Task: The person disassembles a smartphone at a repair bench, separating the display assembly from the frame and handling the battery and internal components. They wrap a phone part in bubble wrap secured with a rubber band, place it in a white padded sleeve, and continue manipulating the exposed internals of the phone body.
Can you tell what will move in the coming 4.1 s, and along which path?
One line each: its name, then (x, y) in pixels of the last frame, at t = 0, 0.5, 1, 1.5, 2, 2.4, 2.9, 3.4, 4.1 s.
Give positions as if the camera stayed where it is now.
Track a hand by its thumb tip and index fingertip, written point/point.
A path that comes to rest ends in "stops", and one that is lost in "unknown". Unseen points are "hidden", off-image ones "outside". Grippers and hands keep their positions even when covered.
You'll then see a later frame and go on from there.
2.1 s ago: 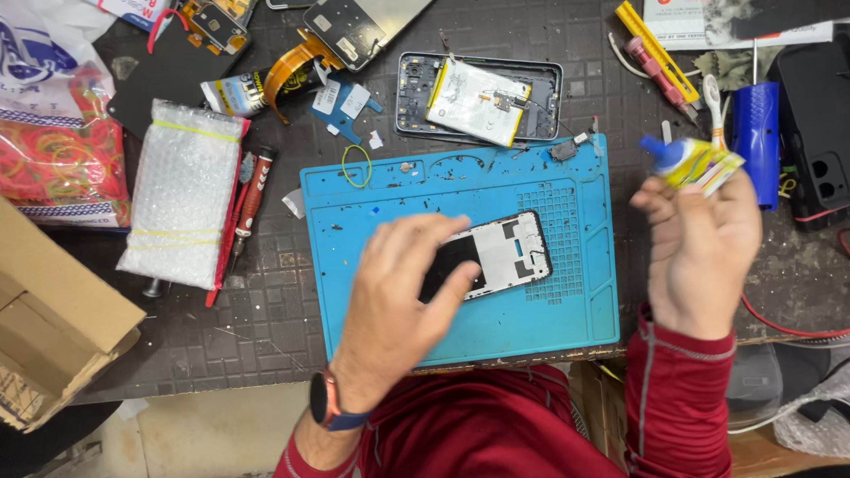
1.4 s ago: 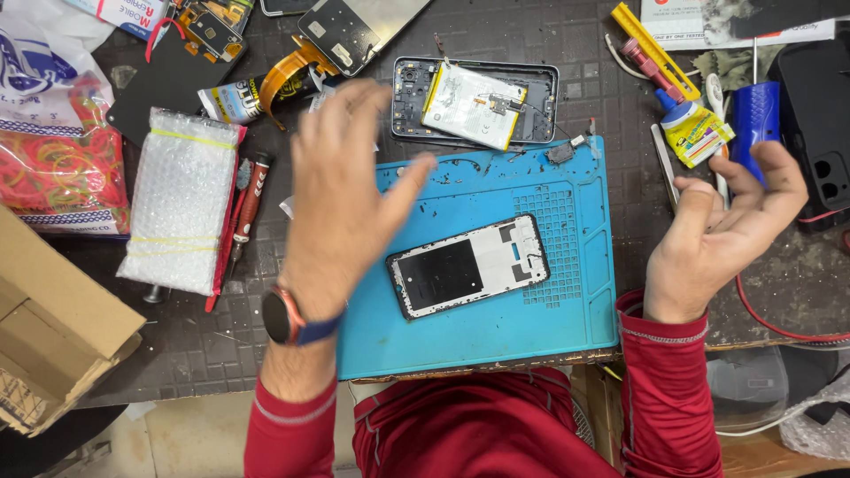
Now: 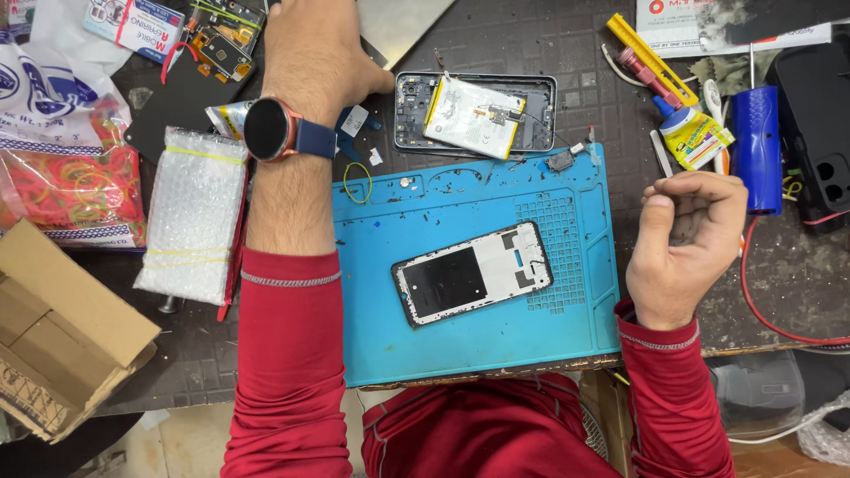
phone display panel with orange flex cable: (401, 20) (469, 120) (586, 293) (617, 309) (614, 309) (682, 300) (687, 299) (680, 290) (729, 255)
right hand: (660, 191)/(675, 194) (638, 201)/(668, 188) (564, 361)/(584, 208) (582, 374)/(645, 247) (609, 364)/(667, 242) (662, 362)/(728, 224) (651, 369)/(738, 232) (691, 352)/(716, 218) (809, 307)/(752, 204)

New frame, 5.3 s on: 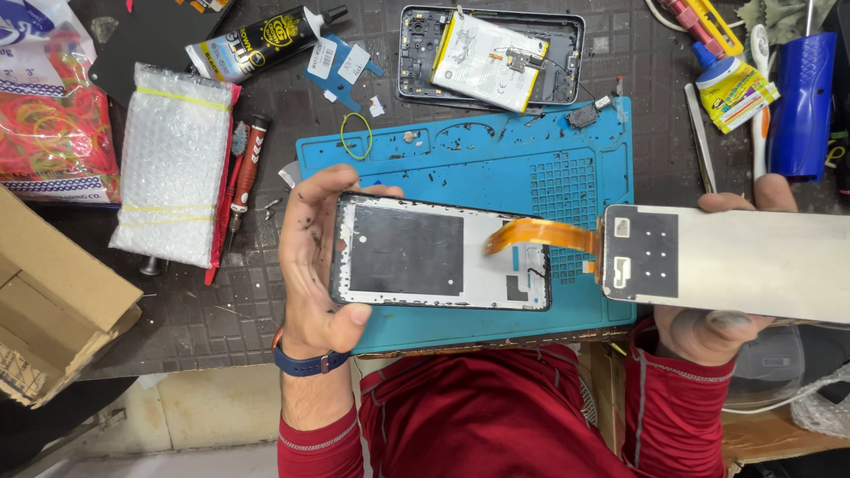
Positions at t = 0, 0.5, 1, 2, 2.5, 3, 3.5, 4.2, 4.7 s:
phone mid-frame: (441, 252) (418, 250) (417, 251) (455, 284) (451, 278) (447, 266) (450, 266) (414, 272) (412, 274)
phone display panel with orange flex cable: (737, 263) (740, 273) (737, 273) (667, 310) (639, 302) (585, 284) (534, 266) (454, 270) (448, 270)
left hand: (372, 301)/(351, 179) (346, 301)/(328, 178) (344, 300)/(329, 179) (433, 342)/(407, 228) (426, 334)/(395, 220) (425, 320)/(399, 225) (432, 334)/(414, 230) (426, 338)/(425, 222) (434, 331)/(425, 218)
right hand: (729, 323)/(771, 194) (742, 338)/(815, 217) (719, 340)/(812, 211) (580, 372)/(675, 199) (560, 362)/(648, 203) (523, 341)/(610, 191) (497, 326)/(548, 192) (455, 321)/(471, 225) (457, 325)/(459, 234)

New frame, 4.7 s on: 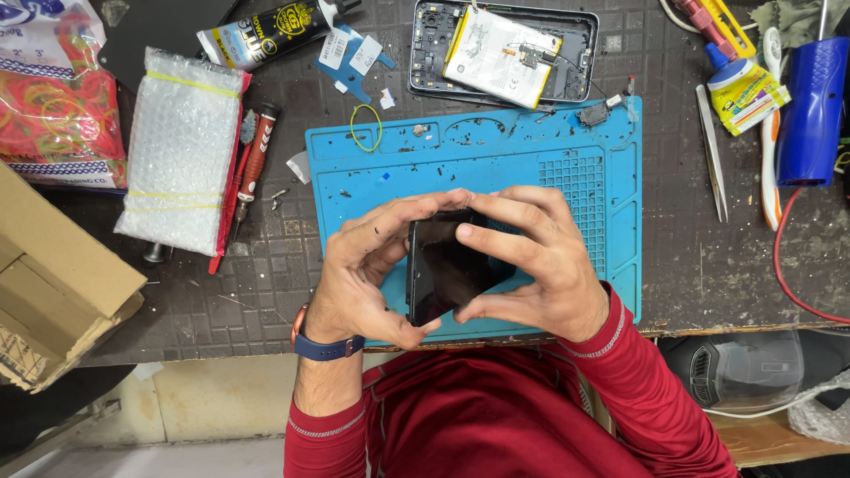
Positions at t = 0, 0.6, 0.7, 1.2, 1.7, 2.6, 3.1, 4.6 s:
phone mid-frame: (418, 268) (464, 242) (469, 239) (483, 221) (486, 238) (505, 231) (520, 232) (499, 258)
phone display panel with orange flex cable: (454, 266) (468, 242) (471, 239) (482, 237) (490, 242) (508, 235) (523, 236) (499, 278)
left hand: (438, 327)/(433, 212) (447, 307)/(435, 184) (446, 276)/(438, 194) (431, 230)/(431, 210) (469, 253)/(464, 224) (470, 246)/(467, 224) (496, 253)/(505, 211) (476, 282)/(471, 258)
right hand: (461, 322)/(466, 229) (459, 293)/(469, 226) (462, 280)/(467, 228) (524, 233)/(537, 205) (522, 235)/(532, 219) (555, 228)/(562, 210) (555, 225)/(566, 216) (533, 263)/(566, 236)

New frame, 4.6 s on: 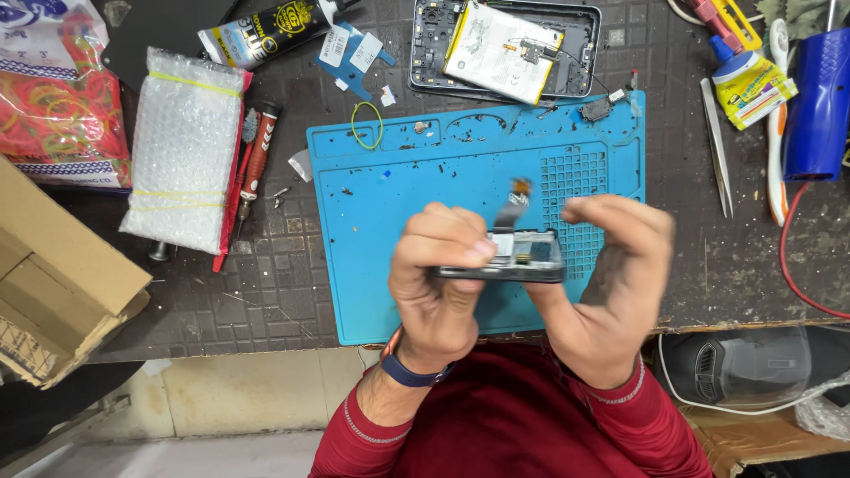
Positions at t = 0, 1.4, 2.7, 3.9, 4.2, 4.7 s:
phone mid-frame: (498, 255) (498, 232) (514, 231) (524, 229) (522, 229) (528, 213)
phone display panel with orange flex cable: (498, 275) (498, 243) (513, 239) (523, 236) (522, 236) (528, 219)
left hand: (475, 280)/(470, 256) (483, 251)/(477, 230) (479, 247)/(471, 228) (477, 246)/(470, 227) (477, 244)/(470, 225) (479, 228)/(471, 210)
right hand: (532, 260)/(566, 233) (519, 246)/(527, 228) (553, 243)/(570, 220) (590, 226)/(594, 219) (589, 224)/(593, 218) (593, 212)/(600, 205)

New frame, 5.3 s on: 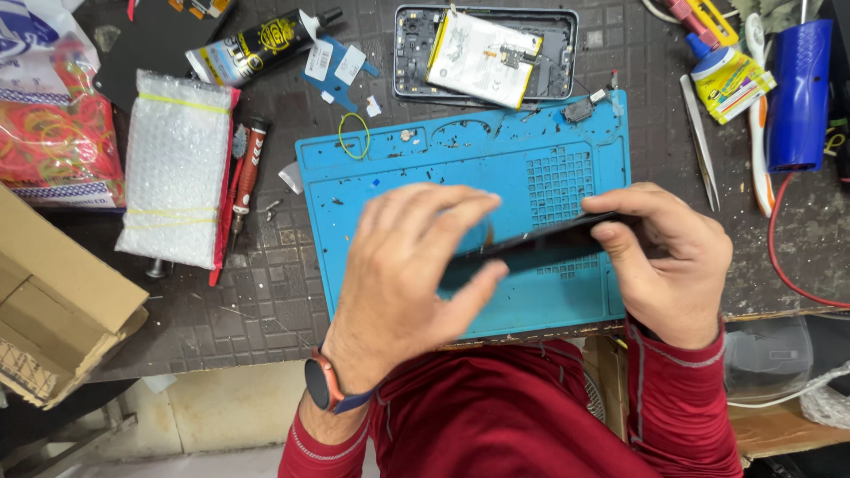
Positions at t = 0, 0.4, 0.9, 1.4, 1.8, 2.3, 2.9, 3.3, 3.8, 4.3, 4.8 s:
phone mid-frame: (538, 236) (536, 233) hidden hidden hidden hidden (499, 236) hidden hidden hidden (529, 244)
phone display panel with orange flex cable: (538, 248) (533, 263) (429, 254) (395, 235) (437, 239) (457, 254) (504, 240) (482, 274) (472, 237) (461, 239) hidden
yellow-green rubber band: (353, 137) (353, 137) (353, 137) (348, 140) (468, 146) (639, 136) (510, 181) (572, 156) (484, 237) (459, 242) (484, 179)
left hand: (492, 268)/(485, 207) (546, 279)/(547, 241) (439, 238)/(488, 184) (393, 223)/(431, 154) (438, 226)/(448, 131) (471, 236)/(500, 207) (511, 254)/(524, 230) (499, 262)/(523, 229) (464, 219)/(492, 184) (410, 224)/(437, 149) (480, 326)/(478, 168)
right hand: (597, 222)/(601, 204) (565, 231)/(580, 188) (446, 144)/(434, 127) (372, 187)/(376, 154) (498, 141)/(496, 155) (760, 73)/(753, 127) (592, 239)/(512, 168) (661, 138)/(615, 117) (474, 326)/(494, 295) (490, 322)/(502, 300) (584, 283)/(560, 233)

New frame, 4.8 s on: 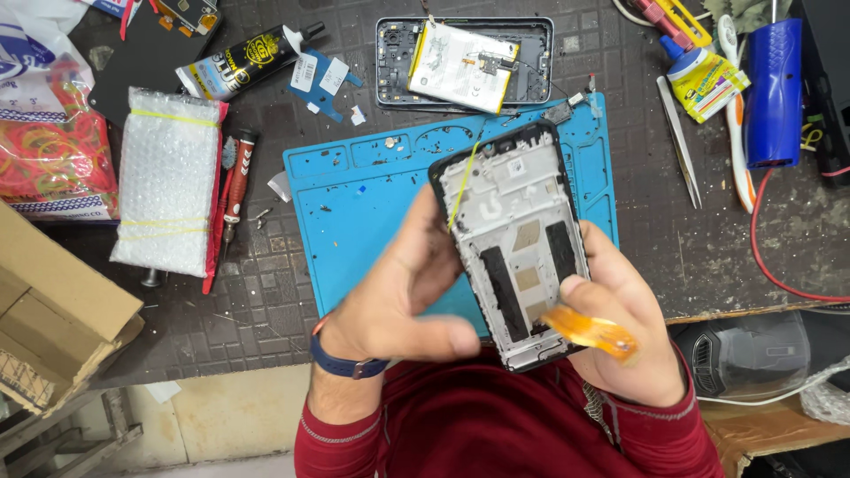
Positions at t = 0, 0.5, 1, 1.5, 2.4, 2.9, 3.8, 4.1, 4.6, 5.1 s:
phone mid-frame: (514, 246) (494, 249) (472, 252) (424, 230) hidden hidden hidden hidden hidden hidden
phone display panel with orange flex cable: hidden hidden hidden hidden (456, 230) (438, 207) (431, 204) (475, 228) (522, 171) outside
yellow-green rubber band: (464, 183) (439, 191) (550, 209) (439, 256) (470, 195) (465, 225) (427, 197) (478, 222) (523, 158) outside
left hand: (460, 327)/(461, 172) (513, 258)/(528, 191) (478, 233)/(494, 183) (413, 213)/(408, 157) (459, 226)/(475, 182) (449, 180)/(446, 149) (396, 168)/(440, 119) (382, 167)/(512, 162) (417, 180)/(449, 148) (347, 219)/(390, 197)
right hand: (571, 283)/(547, 234) (545, 283)/(518, 220) (651, 234)/(635, 250) (469, 338)/(478, 339) (546, 253)/(551, 239) (479, 304)/(487, 303) (515, 313)/(527, 282) (523, 276)/(505, 252) (571, 222)/(542, 204) outside

